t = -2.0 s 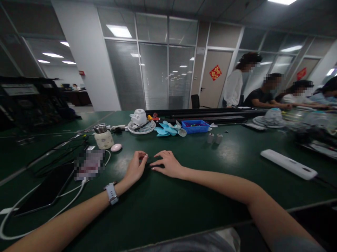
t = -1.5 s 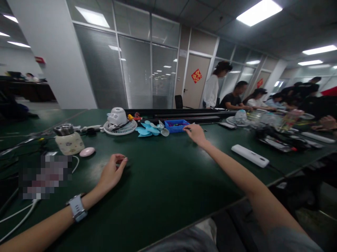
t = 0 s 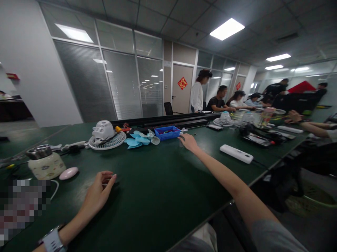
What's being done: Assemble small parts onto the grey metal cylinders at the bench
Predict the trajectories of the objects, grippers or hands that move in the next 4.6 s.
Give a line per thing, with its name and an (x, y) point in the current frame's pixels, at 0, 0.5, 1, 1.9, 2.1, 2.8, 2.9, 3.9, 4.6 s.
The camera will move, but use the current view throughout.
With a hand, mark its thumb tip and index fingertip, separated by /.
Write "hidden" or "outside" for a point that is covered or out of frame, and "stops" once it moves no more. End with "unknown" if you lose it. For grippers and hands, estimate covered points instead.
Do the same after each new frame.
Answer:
grey metal cylinder: (182, 141) (181, 142) (144, 164) (144, 169) (144, 168) (143, 169) (142, 169) (164, 152) (197, 146)
small dark part: hidden hidden hidden (143, 162) (144, 162) (128, 182) (128, 180) (126, 183) (126, 183)
left hand: (117, 175)/(112, 175) (118, 175)/(113, 175) (117, 176)/(112, 175) (142, 164)/(139, 158) (142, 161)/(137, 156) (129, 182)/(123, 174) (128, 180)/(123, 173) (119, 176)/(121, 186) (123, 174)/(123, 183)
right hand: (180, 138)/(180, 135) (178, 143)/(178, 138) (142, 168)/(136, 157) (139, 177)/(140, 161) (139, 177)/(139, 161) (138, 177)/(139, 161) (138, 177)/(139, 161) (161, 155)/(162, 145) (196, 148)/(199, 142)

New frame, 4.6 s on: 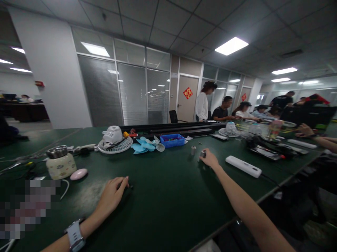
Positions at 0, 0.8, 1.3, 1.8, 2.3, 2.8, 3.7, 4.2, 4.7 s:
small dark part: (131, 187) (124, 187) (128, 188) (162, 157) (194, 150) (195, 153) (201, 149) (202, 149) hidden
left hand: (129, 178)/(129, 188) (125, 176)/(118, 174) stops
right hand: (201, 157)/(204, 151) (128, 193)/(124, 193) (131, 190)/(127, 189) (168, 159)/(163, 157) (197, 153)/(194, 150) (196, 156)/(193, 153) (202, 150)/(200, 148) stops

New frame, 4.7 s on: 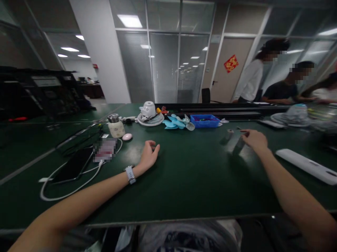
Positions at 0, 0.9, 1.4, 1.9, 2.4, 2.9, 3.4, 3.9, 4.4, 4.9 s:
grey metal cylinder: (229, 135) (222, 127) (180, 148) (182, 148) (181, 149) (230, 122) (258, 143) (262, 141) stops
small dark part: hidden hidden hidden hidden (174, 155) (171, 154) (171, 154) (171, 154) (197, 135) (262, 133)
left hand: (159, 145)/(155, 143) (161, 146)/(157, 145) (177, 147)/(171, 135) (180, 141)/(175, 131) (174, 155)/(171, 145) (166, 143)/(164, 143) (166, 143)/(164, 143) (160, 143)/(154, 141) (161, 144)/(155, 141) (162, 144)/(156, 142)
right hand: (243, 135)/(242, 131) (217, 131)/(219, 125) (179, 153)/(177, 139) (179, 155)/(179, 138) (178, 155)/(177, 142) (224, 127)/(228, 117) (255, 142)/(263, 136) (183, 153)/(178, 144) (202, 136)/(198, 135) (262, 135)/(261, 132)

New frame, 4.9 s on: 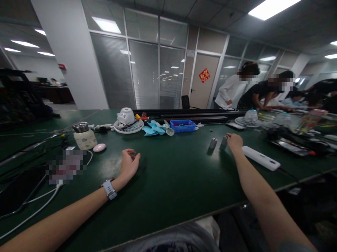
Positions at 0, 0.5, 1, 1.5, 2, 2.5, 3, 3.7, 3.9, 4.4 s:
grey metal cylinder: (213, 143) (213, 143) (213, 143) (213, 143) (213, 143) (209, 146) (167, 150) (153, 159) (153, 159) (185, 131)
left hand: (139, 153)/(132, 151) (139, 153)/(132, 151) (140, 154)/(133, 152) (140, 154)/(134, 152) (140, 154)/(134, 152) (139, 154)/(135, 152) (148, 155)/(145, 147) (148, 151)/(143, 145) (146, 162)/(144, 155) (140, 154)/(142, 161)

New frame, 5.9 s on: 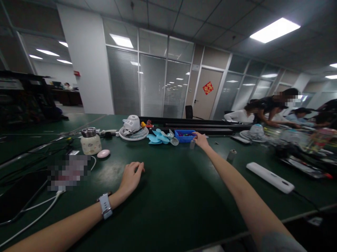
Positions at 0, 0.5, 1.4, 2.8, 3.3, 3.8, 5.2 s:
grey metal cylinder: (232, 155) (232, 155) (230, 154) (155, 170) (200, 145) (201, 147) (201, 147)
small dark part: hidden hidden hidden (148, 173) (146, 173) (146, 173) (202, 141)
left hand: (144, 163)/(144, 172) (143, 162)/(144, 170) (145, 164)/(143, 164) (148, 172)/(145, 161) (140, 166)/(141, 161) (135, 168)/(139, 162) (135, 169)/(135, 162)
right hand: (195, 139)/(192, 133) (194, 139)/(192, 134) (225, 152)/(230, 148) (149, 177)/(150, 162) (195, 144)/(199, 139) (196, 145)/(202, 138) (203, 142)/(204, 141)

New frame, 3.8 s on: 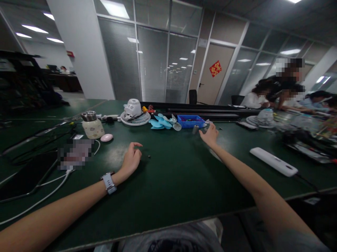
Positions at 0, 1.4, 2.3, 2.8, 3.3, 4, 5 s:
grey metal cylinder: (195, 130) (195, 130) (197, 128) (155, 153) (152, 156) (172, 131) (190, 128)
small dark part: (149, 156) (206, 126) hidden hidden hidden hidden hidden
small dark part: hidden hidden hidden hidden (153, 148) (145, 153) (145, 153)
left hand: (138, 151)/(141, 145) (138, 152)/(138, 145) (139, 152)/(139, 145) (145, 147)/(140, 136) (153, 146)/(143, 131) (146, 146)/(143, 139) (135, 146)/(137, 141)
right hand: (200, 130)/(206, 122) (207, 127)/(208, 126) (193, 126)/(197, 126) (152, 153)/(156, 147) (149, 160)/(152, 151) (172, 129)/(173, 127) (145, 155)/(145, 151)

